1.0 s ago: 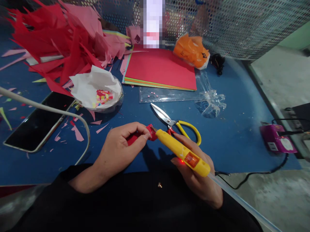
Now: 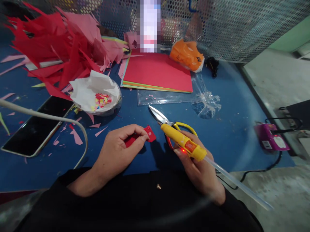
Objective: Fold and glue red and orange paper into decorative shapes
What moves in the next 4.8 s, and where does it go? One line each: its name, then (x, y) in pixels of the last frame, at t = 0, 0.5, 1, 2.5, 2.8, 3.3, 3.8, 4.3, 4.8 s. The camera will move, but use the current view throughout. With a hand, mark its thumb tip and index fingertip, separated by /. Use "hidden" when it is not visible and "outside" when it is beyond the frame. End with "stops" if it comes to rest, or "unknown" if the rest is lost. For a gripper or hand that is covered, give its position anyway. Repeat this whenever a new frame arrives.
yellow hot glue gun: (185, 142) (214, 96) (212, 98) (213, 104) stops
left hand: (145, 136)/(147, 141) (144, 135)/(146, 141) (149, 135)/(150, 140) (151, 139)/(154, 142) (150, 136)/(150, 141) (151, 135)/(143, 129) (149, 135)/(149, 134) stops
right hand: (176, 149)/(176, 133) (213, 107)/(214, 97) (210, 107)/(213, 98) (155, 136)/(155, 141) (159, 130)/(159, 135) (158, 130)/(158, 134) (154, 132)/(154, 137) (155, 132)/(155, 138) (155, 134)/(156, 139)

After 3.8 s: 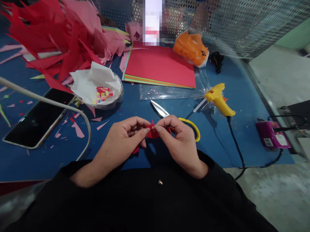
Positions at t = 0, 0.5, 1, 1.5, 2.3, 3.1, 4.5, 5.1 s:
left hand: (152, 128)/(151, 128) (153, 129)/(153, 129) (152, 130)/(152, 130) (151, 128)/(153, 126) (151, 128)/(150, 121) (151, 128)/(150, 122) (154, 127)/(152, 129) (154, 128)/(148, 137)
right hand: (157, 126)/(156, 130) (157, 126)/(158, 131) (158, 127)/(158, 133) (161, 152)/(155, 126) (169, 149)/(159, 125) (162, 152)/(154, 128) (162, 128)/(163, 138) (150, 136)/(154, 142)

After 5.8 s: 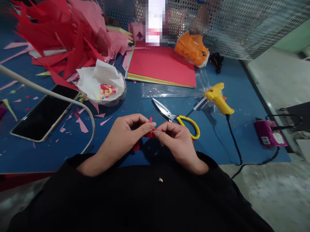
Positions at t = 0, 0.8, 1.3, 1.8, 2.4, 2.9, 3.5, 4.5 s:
small red paper cutout: (150, 131) (147, 132) (150, 131) (152, 129) (155, 126) (154, 129) (151, 126) (149, 120)
tiny pink paper piece: hidden (152, 130) (155, 129) (154, 129) (157, 125) (156, 124) (155, 124) (152, 118)
left hand: (158, 123)/(151, 131) (146, 114)/(146, 118) (151, 118)/(144, 127) (149, 119)/(149, 127) (154, 121)/(154, 121) (157, 125)/(155, 138) (153, 121)/(153, 131) (147, 117)/(149, 126)
right hand: (153, 131)/(157, 137) (154, 131)/(159, 136) (157, 129)/(160, 136) (155, 130)/(160, 136) (159, 126)/(162, 134) (155, 123)/(158, 133) (170, 119)/(167, 130) (174, 135)/(174, 147)

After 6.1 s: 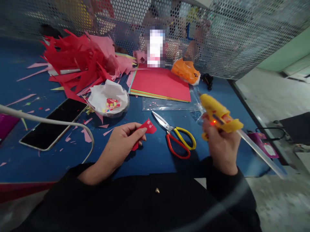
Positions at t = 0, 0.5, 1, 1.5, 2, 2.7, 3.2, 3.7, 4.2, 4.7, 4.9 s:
yellow hot glue gun: (219, 115) (173, 149) (172, 150) (173, 150) (173, 150) (173, 150) (174, 151) (174, 149) (179, 141) (202, 108) (204, 107)
small red paper cutout: (147, 128) (142, 122) (142, 123) (143, 122) (142, 122) (142, 122) (142, 122) (142, 123) stops
tiny pink paper piece: (150, 126) (145, 121) (146, 121) (146, 121) (146, 121) (146, 121) (146, 121) (146, 122) (147, 123) stops
left hand: (150, 127)/(146, 135) (144, 122)/(144, 130) (144, 123)/(144, 132) (145, 123)/(144, 133) (144, 123)/(144, 133) (144, 124)/(144, 133) (145, 123)/(144, 132) (144, 124)/(145, 130) (145, 124)/(144, 133) stops
right hand: (204, 121)/(204, 118) (165, 151)/(167, 150) (165, 151)/(166, 150) (164, 151)/(168, 151) (164, 150)/(169, 152) (164, 149)/(169, 152) (165, 150)/(170, 153) (165, 148)/(170, 152) (169, 144)/(171, 142) (203, 118)/(203, 109) (207, 113)/(205, 108)

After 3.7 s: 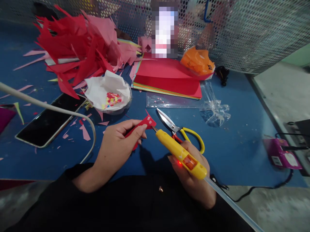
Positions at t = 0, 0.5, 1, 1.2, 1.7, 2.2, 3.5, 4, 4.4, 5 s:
yellow hot glue gun: (181, 155) (186, 145) (214, 107) (216, 106) (218, 106) (221, 110) stops
small red paper cutout: (145, 123) (146, 125) (147, 125) (147, 125) (148, 128) (150, 133) (148, 131) (147, 128) (149, 127) (154, 127)
tiny pink paper piece: (150, 122) (150, 123) (151, 124) (152, 125) (152, 127) (154, 131) (153, 129) (151, 126) (154, 126) (158, 125)
tiny pink paper piece: hidden hidden hidden hidden hidden hidden (156, 100) (161, 124) (158, 131) (163, 129)
left hand: (147, 125)/(148, 131) (149, 125)/(147, 135) (149, 124)/(146, 132) (150, 125)/(146, 132) (148, 126)/(147, 137) (148, 131)/(149, 143) (147, 130)/(148, 141) (148, 127)/(147, 118) (150, 128)/(147, 118) (156, 135)/(154, 136)
right hand: (170, 153)/(176, 158) (174, 148)/(177, 146) (216, 119)/(216, 109) (220, 113)/(218, 107) (214, 109)/(213, 103) (159, 100)/(158, 101) (156, 99)/(156, 103) (163, 122)/(162, 125) (158, 131)/(158, 133) (164, 128)/(163, 131)

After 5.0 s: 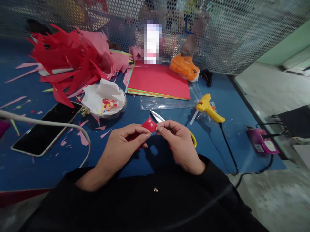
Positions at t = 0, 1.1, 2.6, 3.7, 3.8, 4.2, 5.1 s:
tiny pink paper piece: (156, 128) (149, 134) (155, 131) (153, 132) stops
right hand: (157, 127)/(156, 129) (154, 133)/(151, 135) (156, 130)/(156, 131) (156, 132)/(155, 135) (155, 132)/(155, 136) (155, 132)/(156, 136) (157, 131)/(158, 134)

